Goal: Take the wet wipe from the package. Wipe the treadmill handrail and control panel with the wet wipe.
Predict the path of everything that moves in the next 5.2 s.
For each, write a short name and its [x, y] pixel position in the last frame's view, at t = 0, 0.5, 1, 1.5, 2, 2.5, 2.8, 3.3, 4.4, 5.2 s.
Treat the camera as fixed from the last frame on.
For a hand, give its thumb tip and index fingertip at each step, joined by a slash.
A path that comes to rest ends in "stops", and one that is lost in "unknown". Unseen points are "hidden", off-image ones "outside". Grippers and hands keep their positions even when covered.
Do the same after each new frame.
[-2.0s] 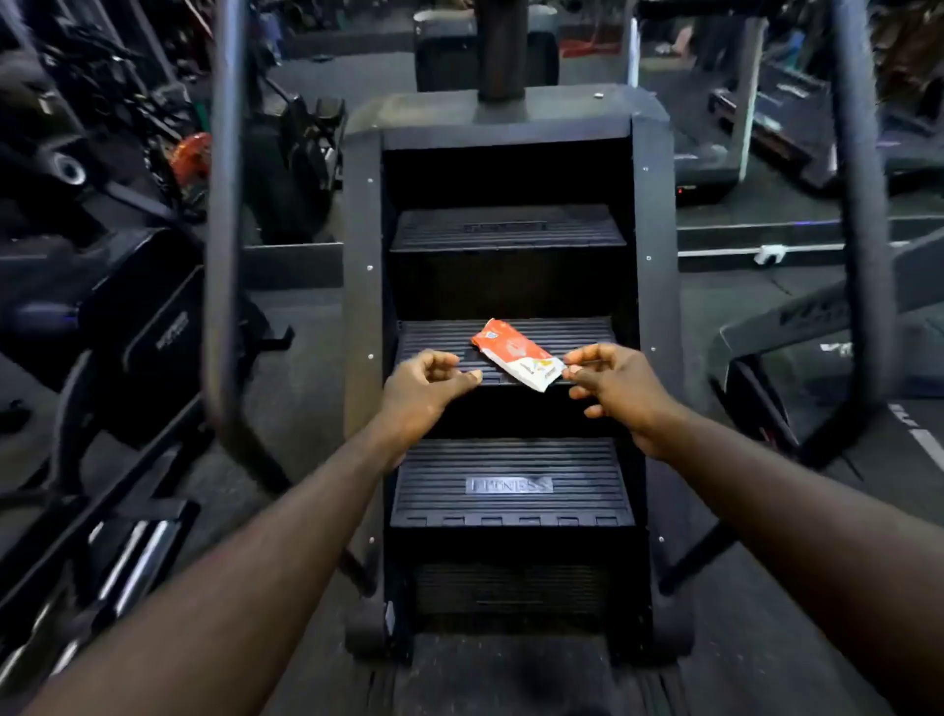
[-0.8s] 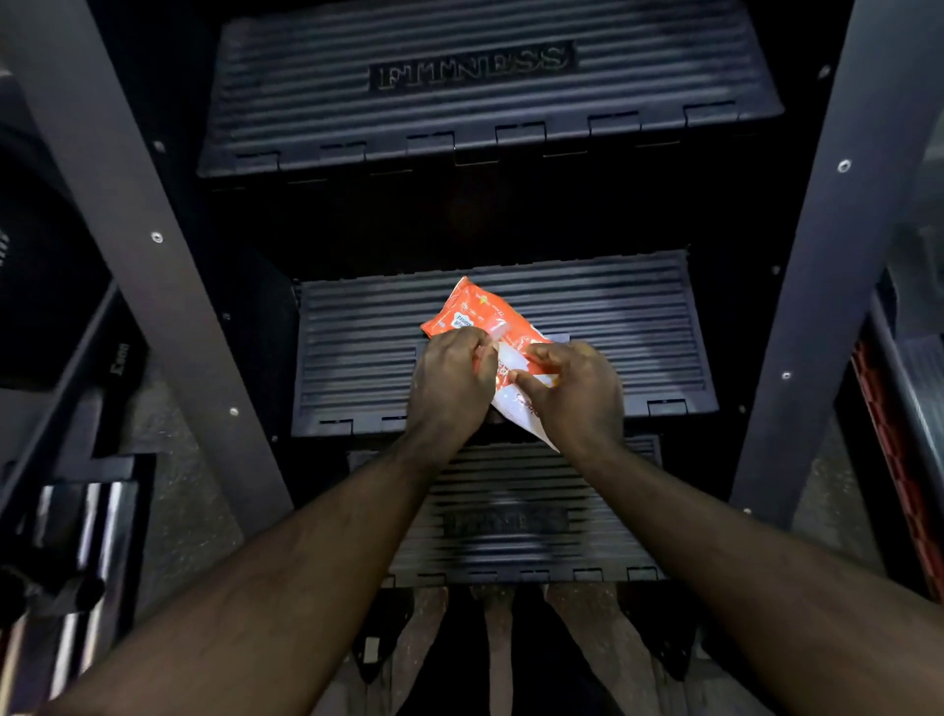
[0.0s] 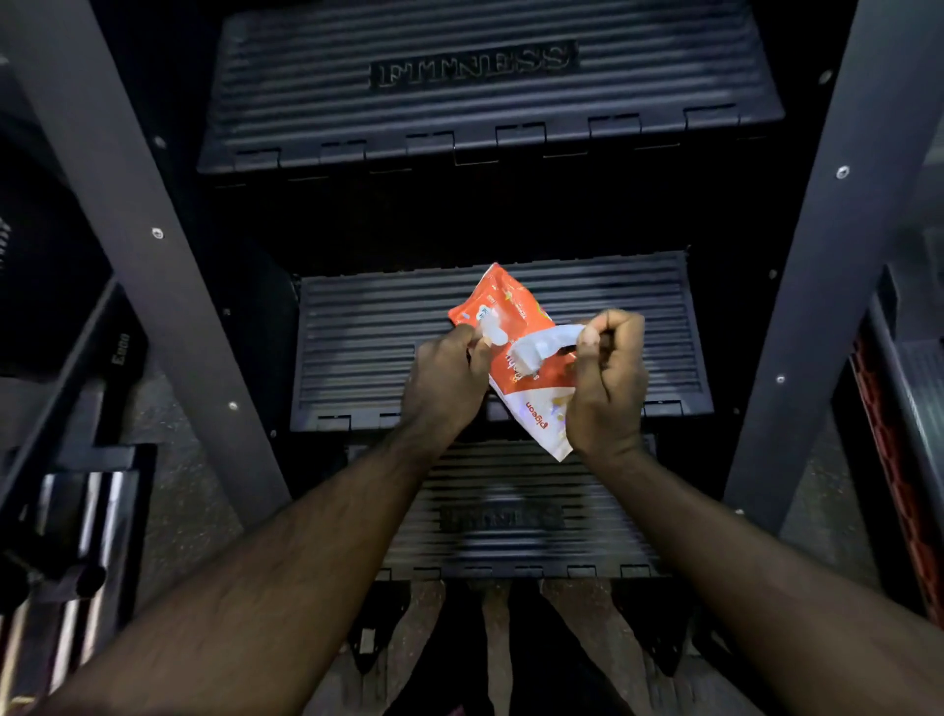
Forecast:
white wet wipe: [549, 343] [617, 328] [626, 383] outside hidden hidden hidden hidden hidden hidden
left hand: [484, 338]/[480, 347] [525, 404]/[514, 339] [521, 388]/[519, 373] outside unknown
right hand: [590, 331]/[589, 335] [651, 338]/[648, 343] [641, 395]/[641, 405] outside unknown

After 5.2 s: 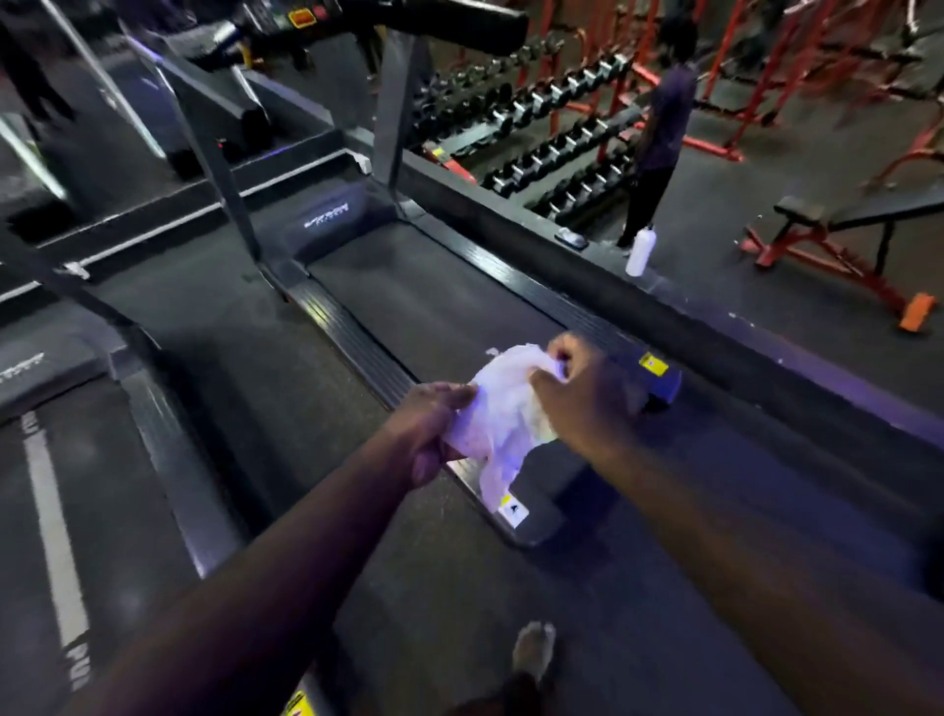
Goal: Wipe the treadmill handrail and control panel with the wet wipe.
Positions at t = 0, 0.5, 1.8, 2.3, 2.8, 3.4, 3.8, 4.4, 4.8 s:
white wet wipe: [503, 413] [507, 230] outside outside outside outside outside outside outside
left hand: [478, 393]/[490, 403] [498, 222]/[500, 221] outside outside outside outside/[339, 1] outside/[342, 7] stops
right hand: [539, 374]/[545, 367] [520, 204]/[518, 194] outside outside outside outside outside outside outside

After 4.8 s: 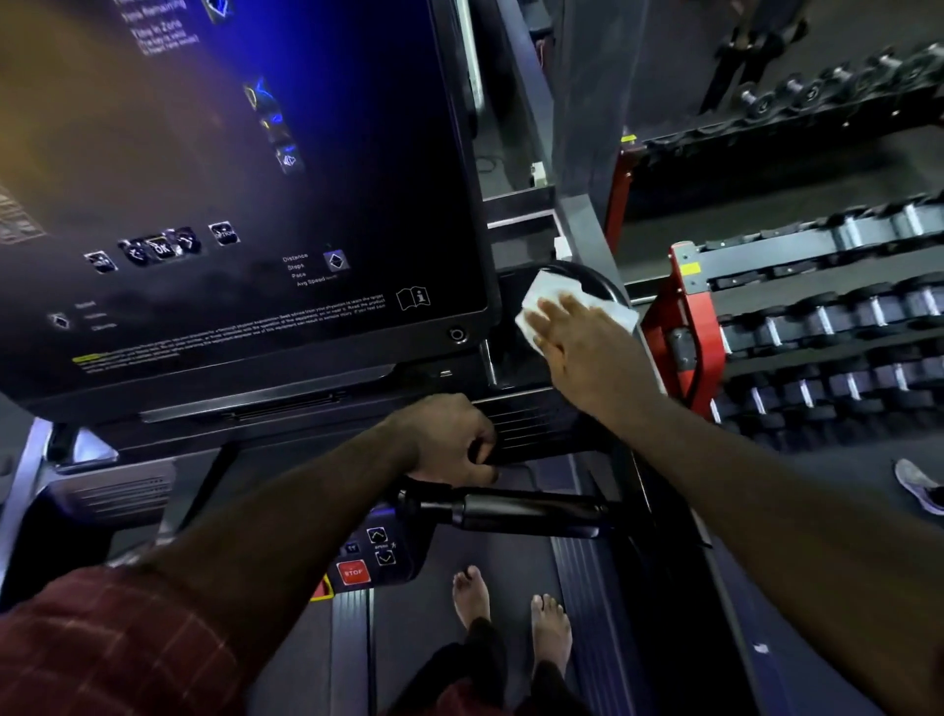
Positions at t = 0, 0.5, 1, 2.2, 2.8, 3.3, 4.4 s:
white wet wipe: [572, 309] [575, 342] [549, 349] [607, 298] [645, 423] [615, 338] [666, 498]
left hand: [496, 470]/[472, 458] [494, 464]/[473, 458] [495, 465]/[474, 458] [564, 548]/[541, 499] [565, 546]/[538, 503] [565, 545]/[537, 502] [569, 547]/[548, 512]
right hand: [546, 341]/[531, 314] [543, 383]/[524, 342] [515, 394]/[498, 354] [593, 328]/[587, 296] [631, 465]/[614, 420] [614, 370]/[598, 329] [662, 557]/[641, 497]

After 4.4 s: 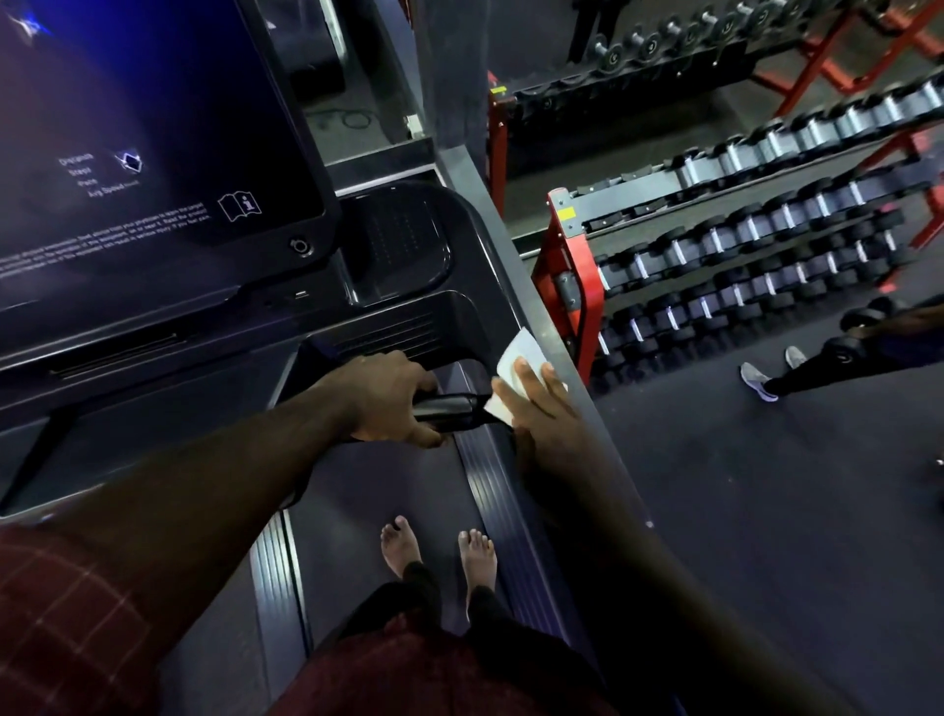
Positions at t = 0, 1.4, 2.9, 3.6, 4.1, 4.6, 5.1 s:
white wet wipe: [522, 376] [517, 365] [414, 323] [412, 334] [448, 322] [468, 322] [390, 327]
left hand: [445, 438]/[423, 412] [437, 443]/[398, 411] [246, 384]/[247, 369] [266, 385]/[248, 372] [272, 391]/[250, 368] [265, 393]/[246, 382] [269, 392]/[250, 379]
right hand: [524, 428]/[501, 381] [514, 414]/[496, 370] [447, 358]/[409, 369] [458, 358]/[423, 379] [489, 358]/[432, 348] [477, 371]/[477, 366] [423, 344]/[397, 346]

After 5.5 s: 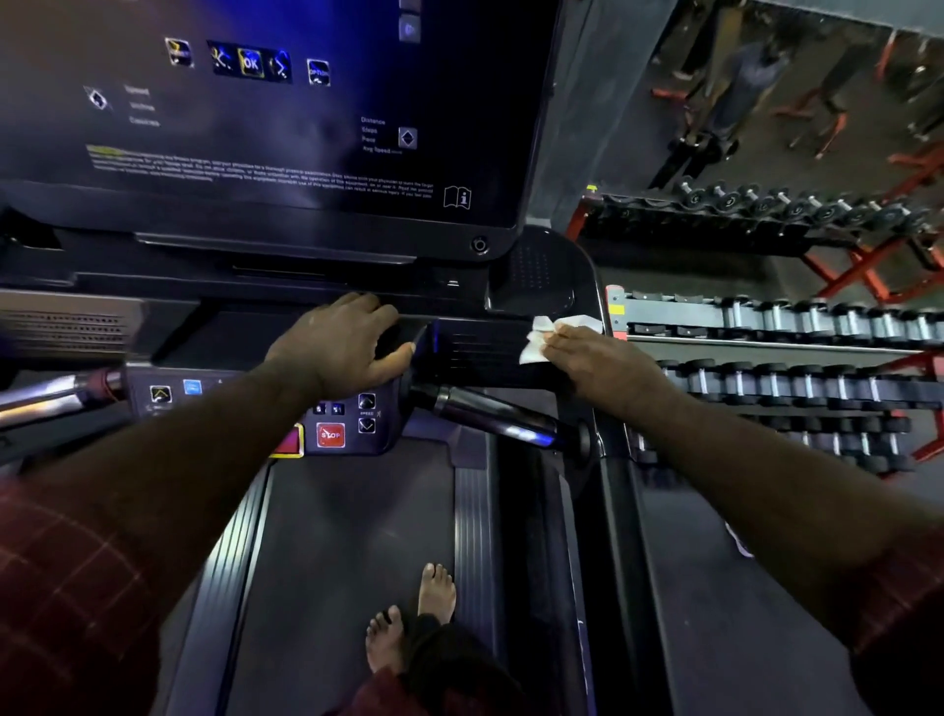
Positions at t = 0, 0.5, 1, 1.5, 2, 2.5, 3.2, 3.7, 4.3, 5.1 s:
white wet wipe: [555, 337] [572, 377] [508, 392] [430, 340] [430, 353] [428, 380] [547, 417] [528, 418] [538, 424] [453, 380]
left hand: [410, 348]/[383, 333] [411, 347]/[387, 331] [410, 348]/[381, 335] [382, 331]/[381, 325] [382, 333]/[379, 332] [391, 333]/[381, 336] [418, 400]/[428, 344] [406, 388]/[428, 343] [407, 389]/[427, 343] [422, 398]/[431, 330]
right hand: [577, 363]/[562, 357] [564, 411]/[561, 409] [517, 394]/[500, 385] [424, 361]/[425, 349] [429, 359]/[433, 350] [427, 421]/[419, 380] [537, 445]/[553, 416] [494, 449]/[532, 419] [499, 437]/[547, 419] [431, 407]/[433, 377]

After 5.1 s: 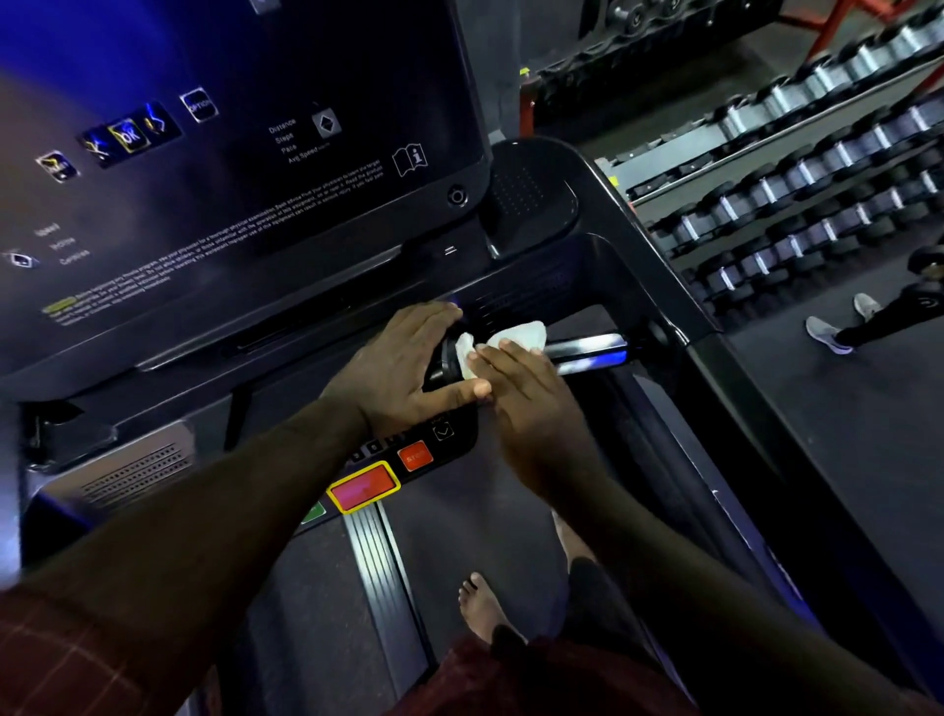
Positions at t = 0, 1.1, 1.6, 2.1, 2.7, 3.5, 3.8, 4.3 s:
white wet wipe: [501, 347] [587, 359] [585, 340] [582, 337] [515, 353] [632, 365] [585, 318] [469, 321]
left hand: [484, 382]/[454, 309] [477, 372]/[454, 313] [475, 366]/[452, 311] [473, 358]/[453, 310] [451, 337]/[446, 307] [449, 334]/[445, 307] [436, 335]/[425, 319] [373, 364]/[360, 375]
right hand: [495, 384]/[481, 354] [645, 365]/[595, 344] [634, 343]/[596, 321] [597, 354]/[586, 320] [536, 365]/[522, 328] [635, 372]/[635, 356] [581, 344]/[564, 327] [489, 313]/[475, 311]

